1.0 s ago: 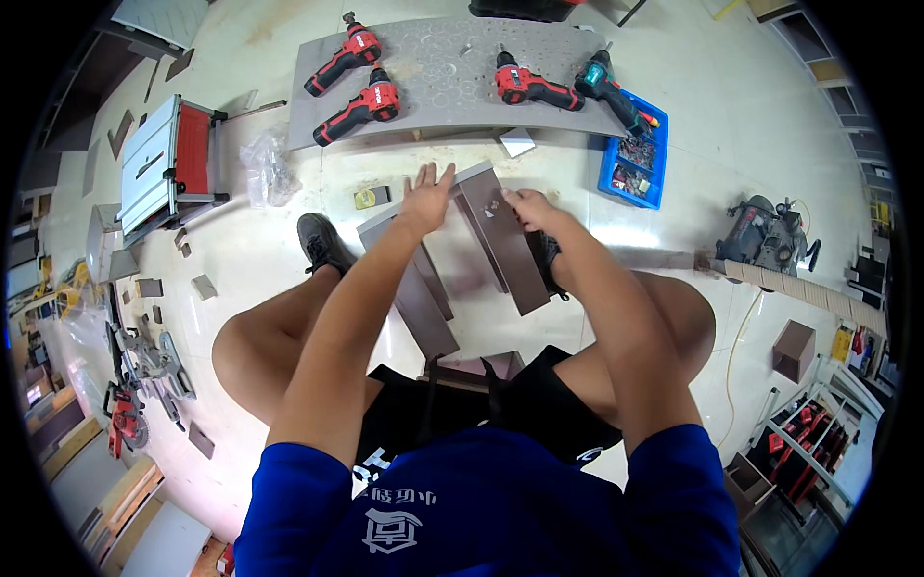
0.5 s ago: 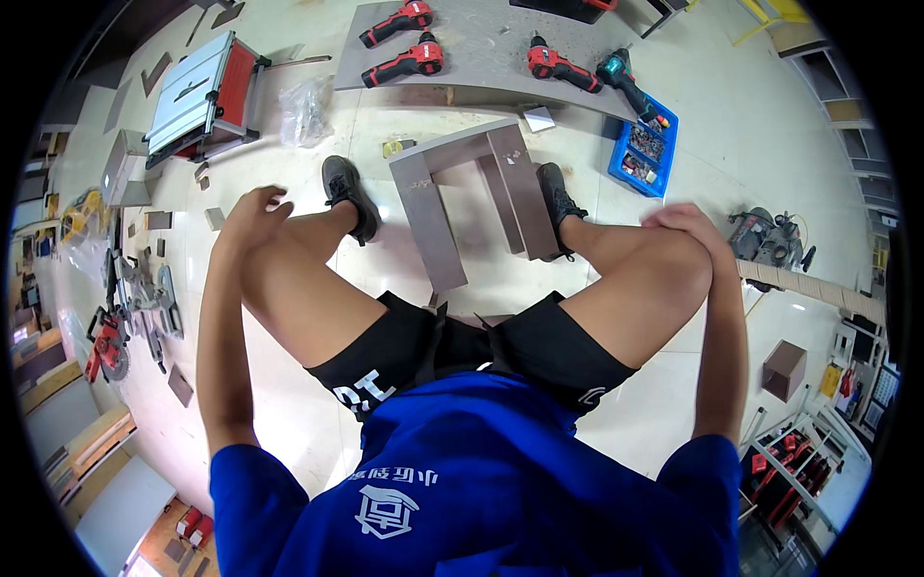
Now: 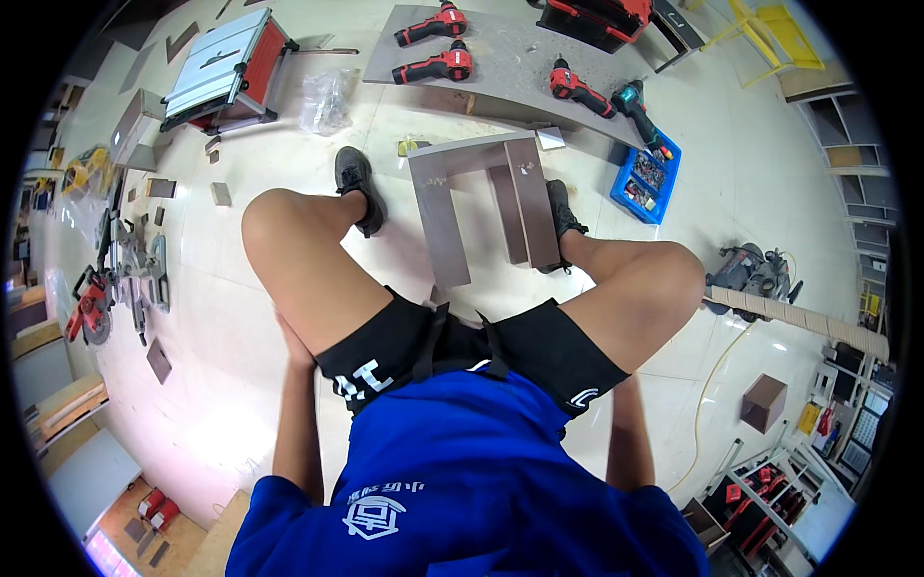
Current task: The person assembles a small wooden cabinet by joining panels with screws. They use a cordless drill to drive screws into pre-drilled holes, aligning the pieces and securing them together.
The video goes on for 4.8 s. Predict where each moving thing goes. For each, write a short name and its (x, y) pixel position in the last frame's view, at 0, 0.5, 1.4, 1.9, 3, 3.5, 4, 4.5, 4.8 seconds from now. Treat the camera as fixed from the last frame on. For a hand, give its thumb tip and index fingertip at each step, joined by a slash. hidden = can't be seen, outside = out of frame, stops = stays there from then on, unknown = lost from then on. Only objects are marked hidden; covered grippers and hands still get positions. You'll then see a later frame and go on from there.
left hand: (280, 305)/(303, 281) (278, 271)/(308, 253) (275, 214)/(254, 194) (270, 180)/(280, 174) (227, 217)/(254, 207) (286, 273)/(306, 266) (213, 236)/(238, 215) (317, 320)/(317, 306) (296, 302)/(302, 283)
right hand: (629, 323)/(611, 306) (654, 297)/(632, 279) (693, 288)/(674, 275) (671, 252)/(673, 236) (706, 267)/(683, 244) (666, 296)/(652, 282) (705, 281)/(683, 259) (612, 326)/(607, 304) (619, 327)/(604, 313)

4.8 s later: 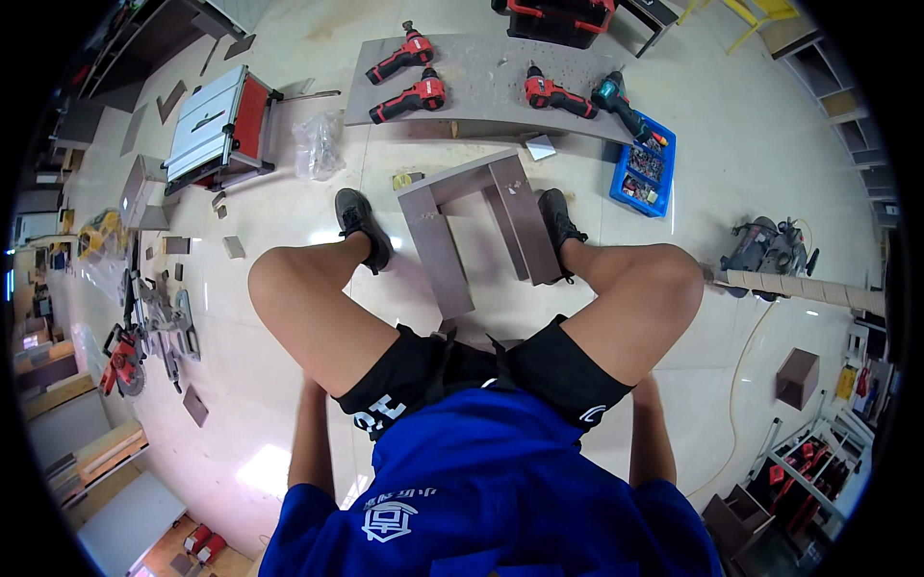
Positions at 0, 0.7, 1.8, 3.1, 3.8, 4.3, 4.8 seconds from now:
small grey-brown wooden cabinet: (474, 212) (474, 212) (474, 212) (484, 191) (506, 238) stops
left hand: (318, 340)/(323, 321) (344, 361)/(359, 344) (323, 273)/(285, 247) (410, 198)/(419, 202) (443, 242)/(451, 258) (425, 196)/(450, 212) (441, 201)/(449, 207)
right hand: (634, 335)/(619, 322) (603, 367)/(586, 352) (580, 202)/(584, 175) (558, 155)/(552, 165) (571, 226)/(575, 239) (545, 211)/(550, 181) (472, 252)/(461, 218)

